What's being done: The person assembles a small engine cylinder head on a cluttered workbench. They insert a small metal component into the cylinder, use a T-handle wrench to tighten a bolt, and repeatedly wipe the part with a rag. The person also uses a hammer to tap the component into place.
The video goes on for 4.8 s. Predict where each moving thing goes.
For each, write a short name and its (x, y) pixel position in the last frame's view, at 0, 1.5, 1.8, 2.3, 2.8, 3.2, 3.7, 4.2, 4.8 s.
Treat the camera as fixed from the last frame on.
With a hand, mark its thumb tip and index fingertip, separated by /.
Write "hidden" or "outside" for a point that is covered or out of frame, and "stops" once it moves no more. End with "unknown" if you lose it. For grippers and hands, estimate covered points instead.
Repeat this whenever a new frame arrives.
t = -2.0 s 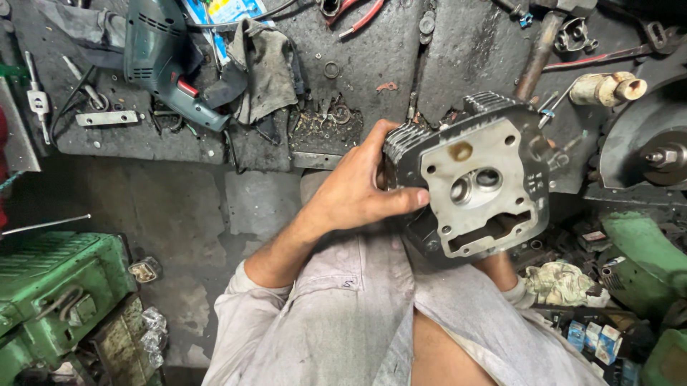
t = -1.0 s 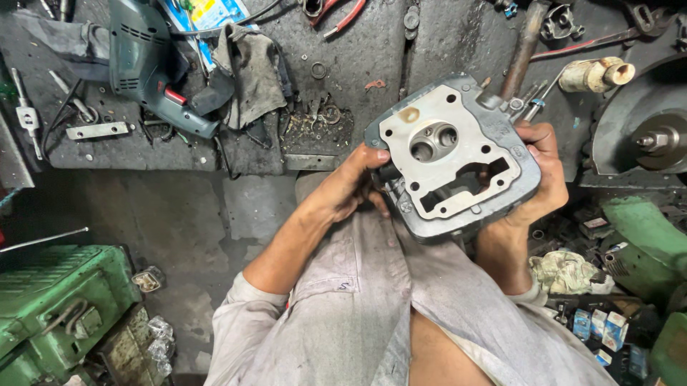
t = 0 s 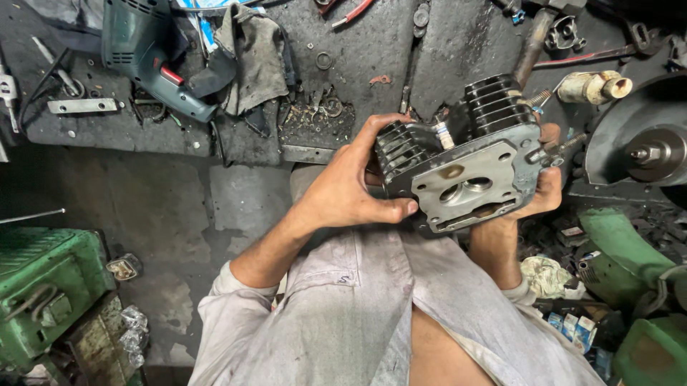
small engine cylinder head: (462, 161) (404, 70) (404, 73) (412, 64) (418, 71) (413, 73) (415, 65) (411, 71) (412, 71)
steel T-handle tool: (538, 106) (538, 106) (543, 119) (530, 148) (449, 78) (434, 49) (444, 5) outside (423, 16)
left hand: (411, 206)/(408, 123) (373, 125)/(361, 57) (392, 130)/(373, 46) (393, 45)/(397, 28) (409, 35)/(404, 26) (404, 43)/(399, 37) (399, 44)/(395, 43) (403, 54)/(397, 54) (399, 52)/(392, 53)
right hand: (547, 168)/(541, 130) (532, 92)/(544, 100) (504, 132)/(521, 132) (535, 155)/(504, 133) (431, 119)/(436, 89) (432, 112)/(428, 76) (415, 104)/(419, 89) (430, 76)/(436, 80) (420, 121)/(421, 87)

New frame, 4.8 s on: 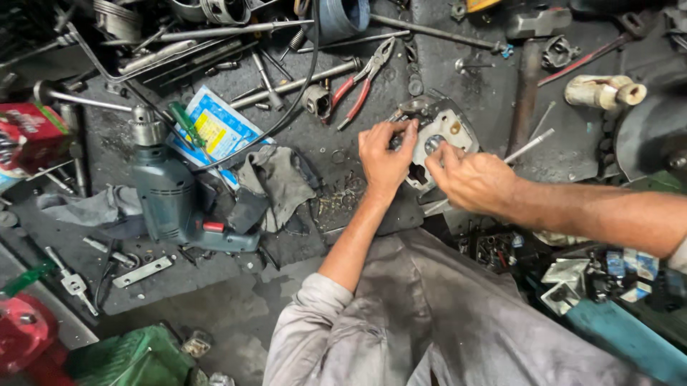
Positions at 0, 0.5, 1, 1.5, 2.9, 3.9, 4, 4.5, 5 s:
small engine cylinder head: (436, 142) (443, 149) (432, 146) (438, 153) (427, 147) stops
steel T-handle tool: (472, 172) (464, 174) (459, 183) (463, 175) (452, 183) (454, 180) (437, 167) (449, 171) (439, 168)
left hand: (416, 126)/(409, 128) (425, 134)/(417, 136) (415, 135)/(406, 139) (419, 139)/(411, 142) (407, 139)/(399, 143) (404, 139)/(396, 143) (408, 140)/(399, 145) (407, 135)/(398, 140) (408, 145)/(400, 150)
right hand: (453, 180)/(446, 150) (475, 172)/(470, 158) (446, 204)/(441, 170) (476, 179)/(481, 151) (439, 197)/(433, 178) (436, 196)/(432, 180) (433, 196)/(434, 180) (469, 201)/(466, 157) (438, 172)/(434, 168)

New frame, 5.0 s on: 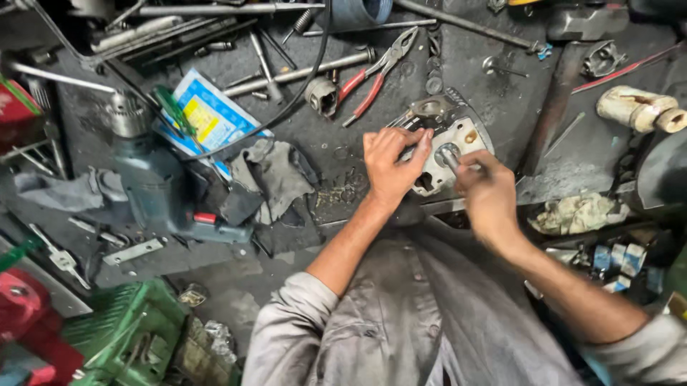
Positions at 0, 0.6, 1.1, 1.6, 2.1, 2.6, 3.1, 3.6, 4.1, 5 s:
small engine cylinder head: (445, 145) (443, 139) (430, 130) (430, 130) (439, 126) (443, 111) (442, 117) (442, 118) (423, 121) (418, 99)
steel T-handle tool: (459, 164) (586, 234) (630, 177) (670, 278) stops
dirty grey rag: (273, 180) (273, 180) (257, 171) (443, 292) (507, 169) (480, 133) (512, 166) (611, 153) (640, 144) (640, 144)
small metal engine valve: (500, 69) (500, 69) (500, 69) (500, 69) (500, 69) (500, 69) (500, 69) (500, 69) (534, 60) (468, 139)
left hand: (427, 137)/(417, 142) (416, 109)/(403, 114) (273, 165)/(242, 161) (414, 271)/(411, 253) (429, 197)/(405, 145) (418, 183)/(409, 126) (400, 172)/(414, 125) (416, 186)/(420, 140) (437, 195)/(414, 170) (424, 165)/(369, 137)
right hand: (457, 168)/(453, 161) (589, 260)/(571, 259) (572, 183)/(591, 167) (454, 281)/(444, 241) (489, 188)/(489, 156) (485, 157)/(473, 124) (495, 162)/(496, 130) (571, 138)/(603, 91) (557, 34)/(576, 19) (481, 134)/(510, 93)

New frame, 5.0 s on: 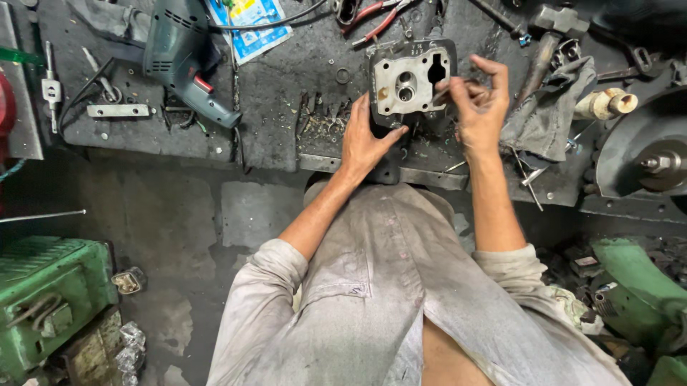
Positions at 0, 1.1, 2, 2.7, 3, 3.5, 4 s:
small engine cylinder head: (412, 84) (414, 76) (428, 55) (427, 43) (429, 43) (431, 42) (434, 36)
left hand: (404, 130)/(368, 89) (419, 113)/(381, 80) (406, 82)/(429, 3) (420, 90)/outside (419, 89)/outside (414, 78)/outside (426, 88)/outside
right hand: (451, 80)/(475, 54) (431, 86)/(429, 55) outside outside outside outside outside

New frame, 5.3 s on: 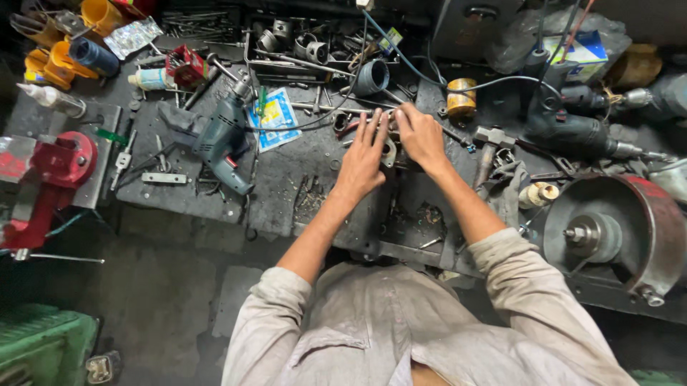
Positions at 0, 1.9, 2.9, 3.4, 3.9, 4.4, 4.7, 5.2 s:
small engine cylinder head: (391, 146) (372, 177) (388, 183) (370, 171) stops
steel T-handle tool: (522, 231) (522, 231) (522, 231) (522, 231) (520, 239) (440, 255) (369, 232) (336, 226)
dirty grey rag: (507, 193) (507, 193) (520, 183) (450, 221) (527, 314) (526, 259) (383, 236) (385, 171)
left hand: (378, 172)/(385, 111) (347, 176)/(339, 175) (396, 174)/(394, 161) (454, 205)/(467, 218) (518, 264)/(503, 246) (439, 267)/(437, 255) (374, 238)/(369, 226) (339, 233)/(348, 223)
right hand: (395, 108)/(393, 108) (513, 99)/(520, 96) (501, 189)/(524, 184) (447, 238)/(469, 231) (556, 315)/(562, 307) (516, 269)/(566, 250) (373, 250)/(376, 229) (381, 187)/(379, 143)

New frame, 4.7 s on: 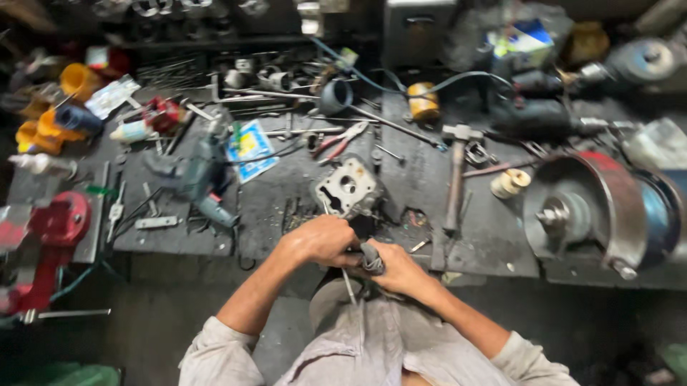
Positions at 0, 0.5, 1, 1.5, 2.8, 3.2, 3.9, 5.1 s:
steel T-handle tool: (350, 257) (329, 259) (335, 239) (356, 224) (320, 218) (319, 218) (318, 214) (320, 204)
dirty grey rag: (370, 257) (353, 195) (361, 223) (378, 228) (399, 199) stops
left hand: (354, 263)/(350, 251) (318, 263)/(328, 251) (326, 250)/(336, 228) (340, 206)/(331, 215) (289, 167)/(293, 191) (286, 165)/(291, 189) (288, 163)/(294, 186) (268, 163)/(281, 178)
right hand: (359, 274)/(361, 252) (355, 213)/(346, 172) (360, 236)/(355, 224) (368, 228)/(373, 214) (336, 220)/(325, 237) (329, 244)/(333, 216) (330, 216)/(330, 223) (373, 198)/(356, 206)

